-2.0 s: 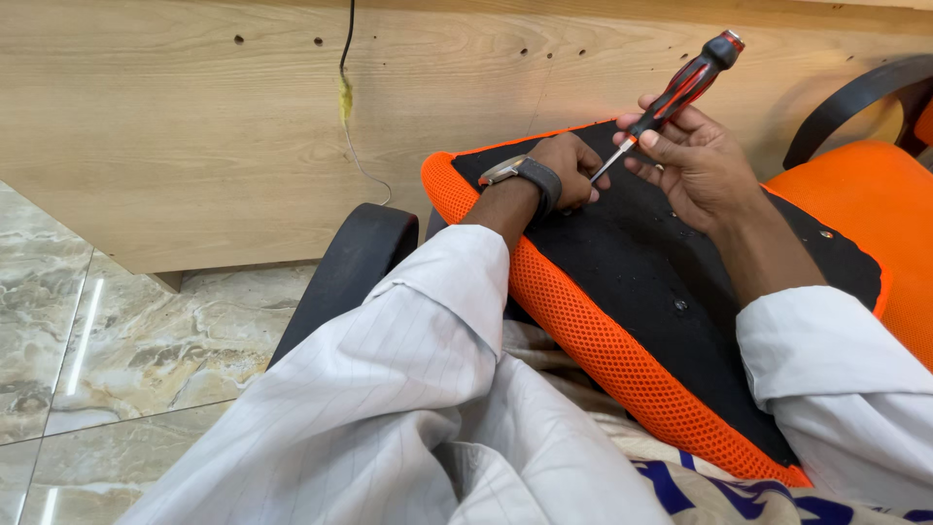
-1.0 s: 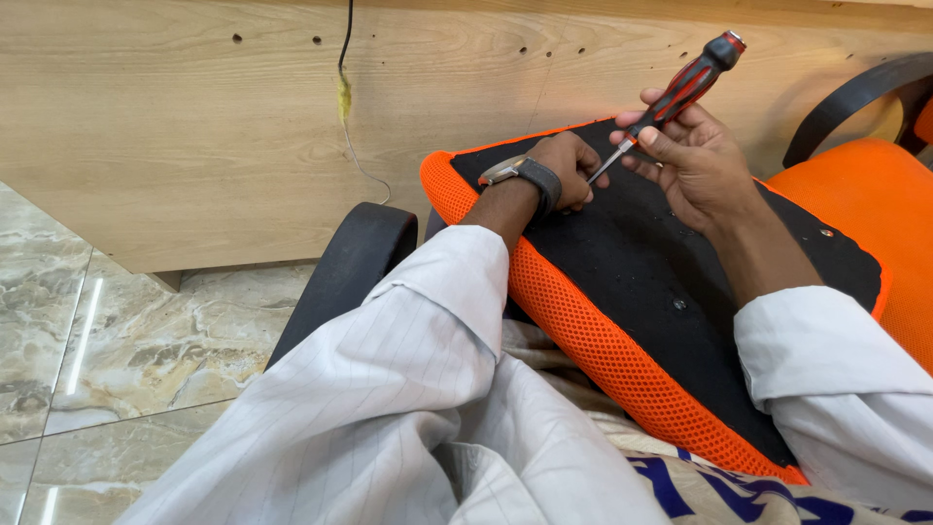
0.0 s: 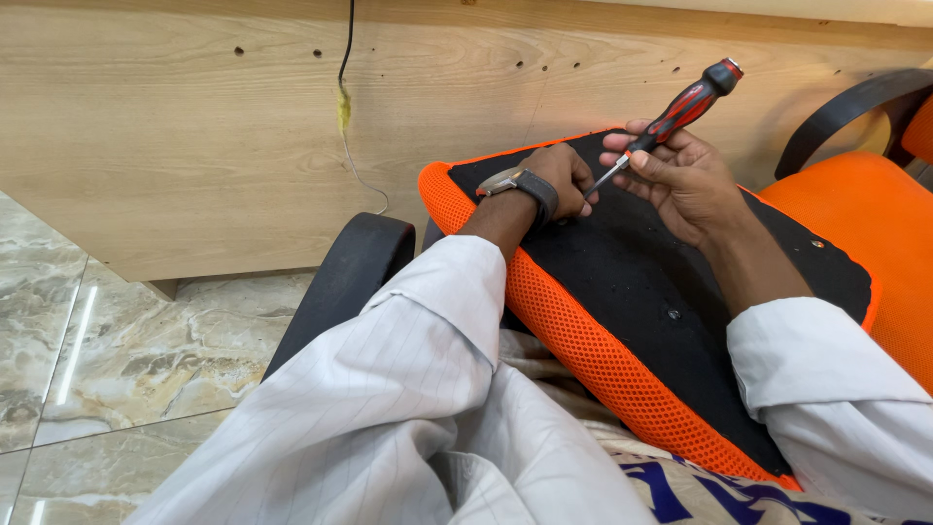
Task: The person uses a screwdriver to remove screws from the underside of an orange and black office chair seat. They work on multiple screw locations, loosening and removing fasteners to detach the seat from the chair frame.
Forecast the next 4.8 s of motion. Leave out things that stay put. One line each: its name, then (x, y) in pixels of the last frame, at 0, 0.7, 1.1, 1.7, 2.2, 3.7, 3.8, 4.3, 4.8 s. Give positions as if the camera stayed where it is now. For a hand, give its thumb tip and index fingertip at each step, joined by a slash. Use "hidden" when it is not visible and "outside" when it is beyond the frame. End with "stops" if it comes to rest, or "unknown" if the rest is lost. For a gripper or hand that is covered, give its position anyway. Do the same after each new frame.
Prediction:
right hand: (638, 156)/(635, 130) (636, 146)/(630, 114) (633, 151)/(630, 122) (634, 149)/(623, 123) (640, 143)/(627, 117) (620, 142)/(626, 122) stops

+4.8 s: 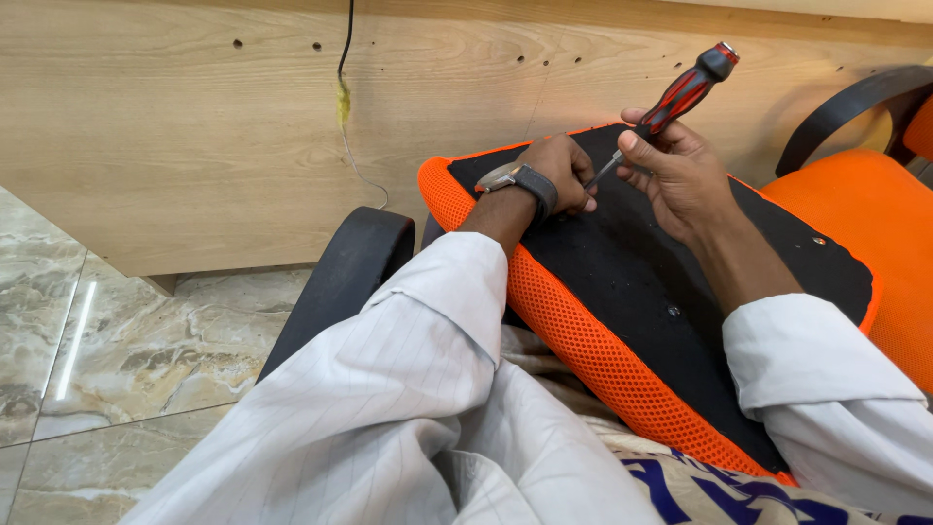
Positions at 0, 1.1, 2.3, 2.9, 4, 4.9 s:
right hand: (626, 136)/(626, 116) (624, 135)/(625, 120) (633, 132)/(630, 112) (630, 135)/(631, 109) (632, 132)/(634, 110) (650, 133)/(645, 112)

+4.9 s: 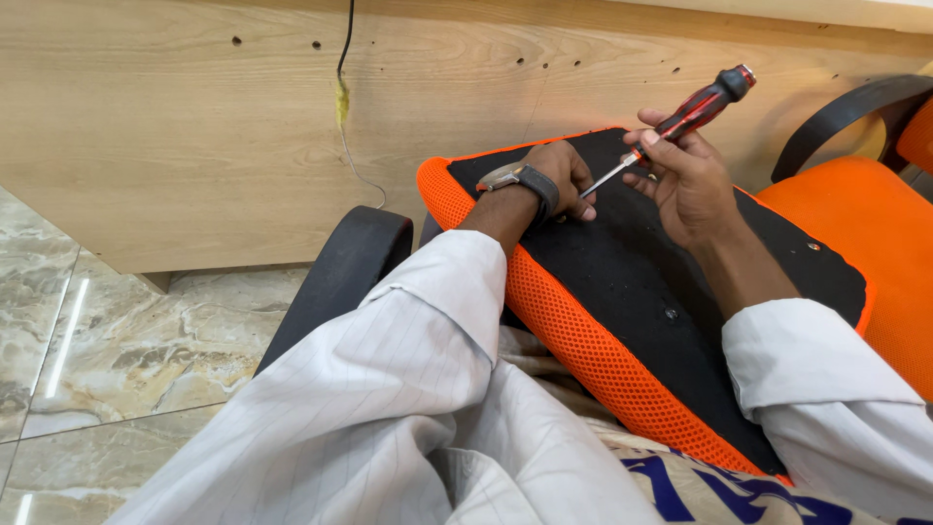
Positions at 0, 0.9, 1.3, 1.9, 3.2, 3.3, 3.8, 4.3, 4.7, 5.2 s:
red and black screwdriver: (669, 130) (663, 117) (664, 119) (666, 120) (661, 108) stops
left hand: (593, 218)/(591, 202) (585, 224)/(573, 192) (592, 215)/(582, 205) (587, 220)/(582, 204) (596, 213)/(573, 198) (598, 209)/(580, 201) (602, 205)/(578, 199) (603, 207)/(569, 202) (593, 207)/(583, 197) (580, 201)/(577, 207)
right hand: (651, 139)/(646, 118) (635, 139)/(636, 116) (643, 135)/(642, 119) (635, 135)/(644, 110) (628, 134)/(634, 104) (627, 136)/(632, 105) (628, 138)/(636, 105) (631, 135)/(636, 108) (633, 132)/(636, 109) (638, 145)/(639, 101)

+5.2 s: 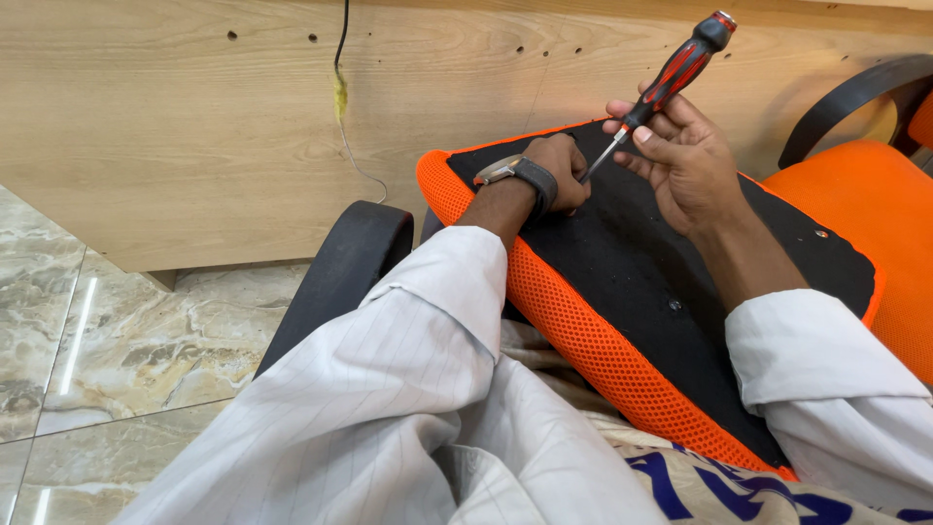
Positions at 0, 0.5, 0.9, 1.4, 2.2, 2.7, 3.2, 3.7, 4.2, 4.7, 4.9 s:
red and black screwdriver: (659, 92) (664, 99) (664, 98) (665, 99) (664, 101) (663, 101) (664, 103) (669, 104) (669, 105) (672, 112) (661, 103)
left hand: (581, 193)/(578, 198) (582, 201)/(591, 188) stops

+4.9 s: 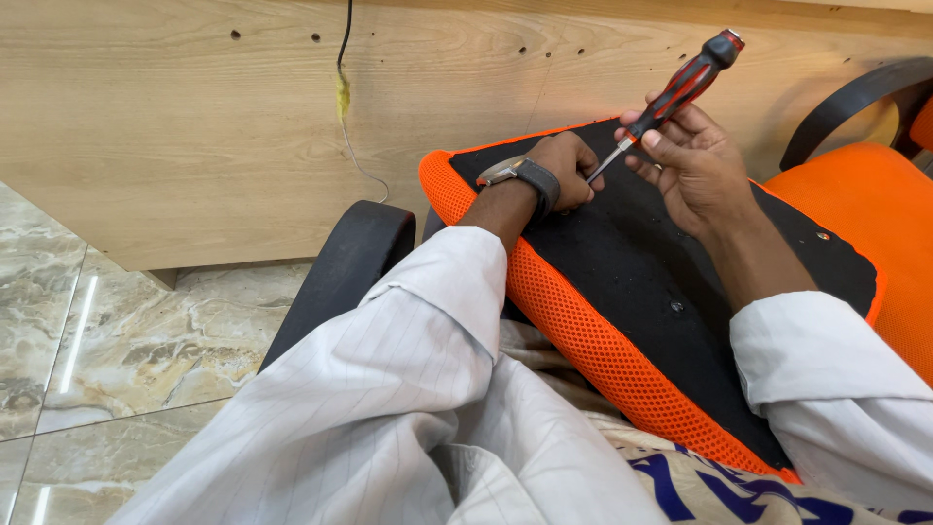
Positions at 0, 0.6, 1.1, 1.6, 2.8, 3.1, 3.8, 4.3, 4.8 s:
red and black screwdriver: (665, 105) (674, 112) (672, 111) (666, 109) (667, 112) (673, 115) (673, 114) (673, 120) (683, 128)
right hand: (650, 136)/(652, 102) (641, 132)/(646, 107) (642, 135)/(643, 107) (652, 136)/(650, 103) (643, 132)/(647, 107) (665, 132)/(669, 94) (655, 143)/(654, 102) (643, 130)/(645, 113) (640, 135)/(649, 135)

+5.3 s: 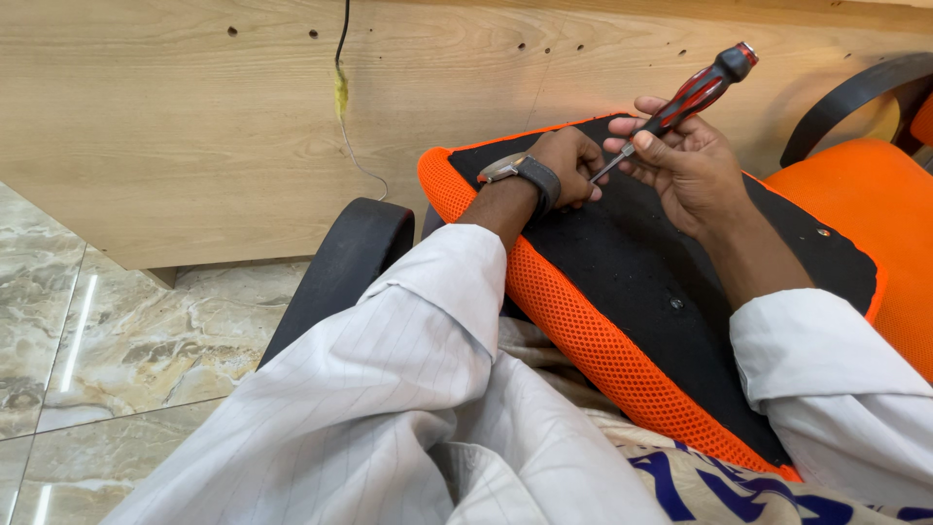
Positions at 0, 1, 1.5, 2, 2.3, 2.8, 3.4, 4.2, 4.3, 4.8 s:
red and black screwdriver: (674, 111) (667, 108) (659, 99) (665, 99) (661, 96) (667, 104) stops

